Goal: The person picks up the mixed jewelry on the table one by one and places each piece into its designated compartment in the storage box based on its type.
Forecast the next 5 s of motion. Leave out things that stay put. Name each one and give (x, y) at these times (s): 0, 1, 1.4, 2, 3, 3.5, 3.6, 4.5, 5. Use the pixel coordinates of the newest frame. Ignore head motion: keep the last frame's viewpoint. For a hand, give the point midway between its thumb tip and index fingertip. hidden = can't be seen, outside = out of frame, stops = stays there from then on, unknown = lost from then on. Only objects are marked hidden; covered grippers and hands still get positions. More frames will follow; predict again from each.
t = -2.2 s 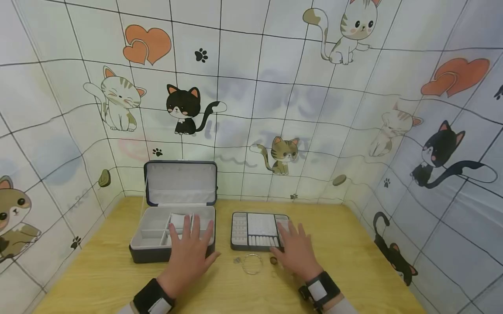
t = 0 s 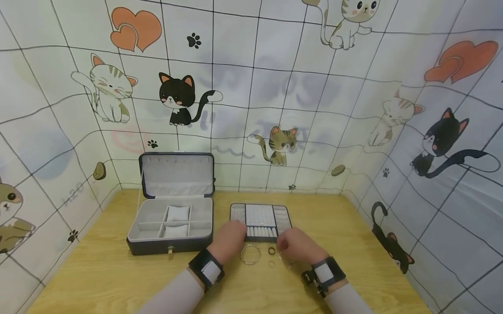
small silver earring: hidden hidden hidden (277, 244) (290, 224) (280, 219) (278, 218) (268, 219) (273, 217)
right hand: (285, 253) (282, 253) (283, 251) (280, 246) (292, 218) (284, 213) (281, 214) (271, 218) (276, 215)

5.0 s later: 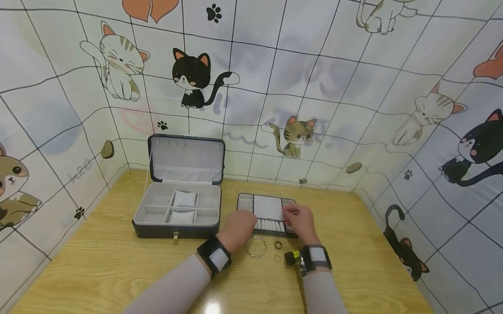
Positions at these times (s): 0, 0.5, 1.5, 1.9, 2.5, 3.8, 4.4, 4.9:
right hand: (285, 210) (287, 211) (279, 214) (278, 214) (277, 215) (281, 216) (288, 210) (296, 221)

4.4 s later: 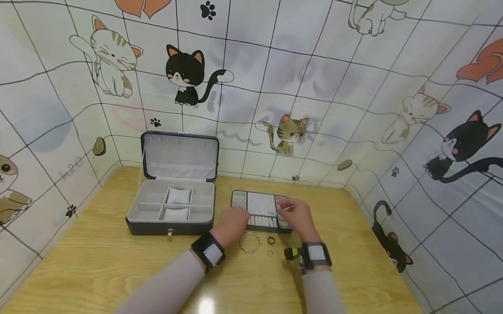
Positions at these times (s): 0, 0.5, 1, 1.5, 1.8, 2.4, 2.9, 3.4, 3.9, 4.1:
small silver earring: hidden (289, 254) (289, 254) (290, 253) (288, 253) hidden hidden (295, 242) (300, 230) (301, 226)
right hand: (281, 207) (288, 217) (289, 240) (295, 253) (292, 253) (292, 251) (294, 249) (298, 241) (302, 228) (302, 225)

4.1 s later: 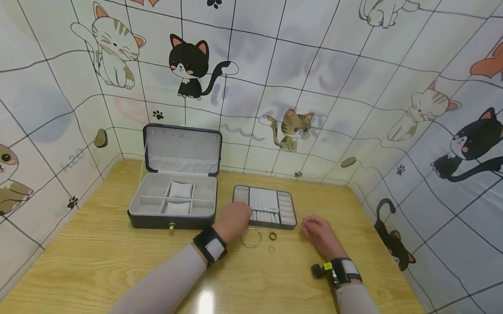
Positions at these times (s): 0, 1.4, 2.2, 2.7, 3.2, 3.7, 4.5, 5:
small silver earring: (303, 223) (290, 202) (276, 203) stops
right hand: (305, 222) (293, 199) (280, 203) (278, 202) (277, 202) (274, 203) (274, 203) (280, 199)

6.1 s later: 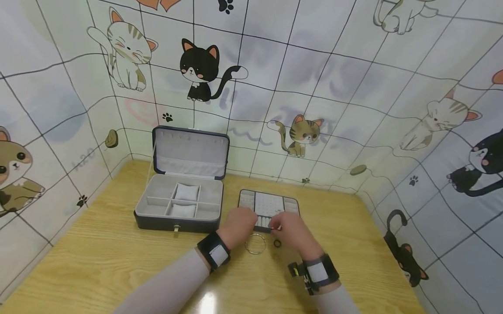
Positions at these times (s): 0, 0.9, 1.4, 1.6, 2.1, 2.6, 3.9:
right hand: (274, 231) (281, 244) (279, 242) (280, 242) (282, 246) (282, 248) (283, 239)

